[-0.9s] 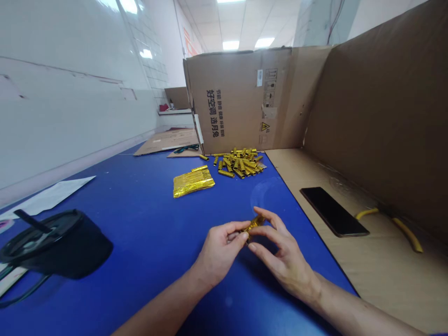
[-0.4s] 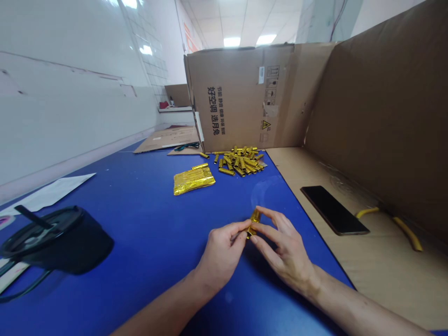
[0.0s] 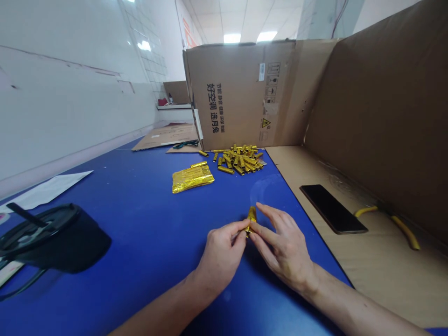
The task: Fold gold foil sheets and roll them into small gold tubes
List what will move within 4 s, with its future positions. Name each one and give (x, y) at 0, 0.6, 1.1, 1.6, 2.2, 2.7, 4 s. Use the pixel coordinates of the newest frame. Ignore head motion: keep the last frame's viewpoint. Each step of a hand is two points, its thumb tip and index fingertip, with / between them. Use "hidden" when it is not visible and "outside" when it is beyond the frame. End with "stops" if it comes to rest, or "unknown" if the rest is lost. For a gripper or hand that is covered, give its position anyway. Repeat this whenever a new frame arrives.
small gold foil piece: (251, 220) (252, 223) (251, 223) (250, 223) (250, 222) (255, 232) (251, 232)
left hand: (245, 232)/(252, 220) (248, 234)/(251, 222) (246, 235)/(255, 224) (245, 235)/(252, 227) (243, 237)/(253, 231) (245, 233)/(253, 230) (246, 221)/(245, 225)
right hand: (256, 234)/(248, 224) (257, 229)/(250, 227) (255, 233)/(248, 234) (254, 234)/(247, 235) (254, 236)/(243, 238) (253, 227)/(253, 213) (252, 232)/(246, 228)

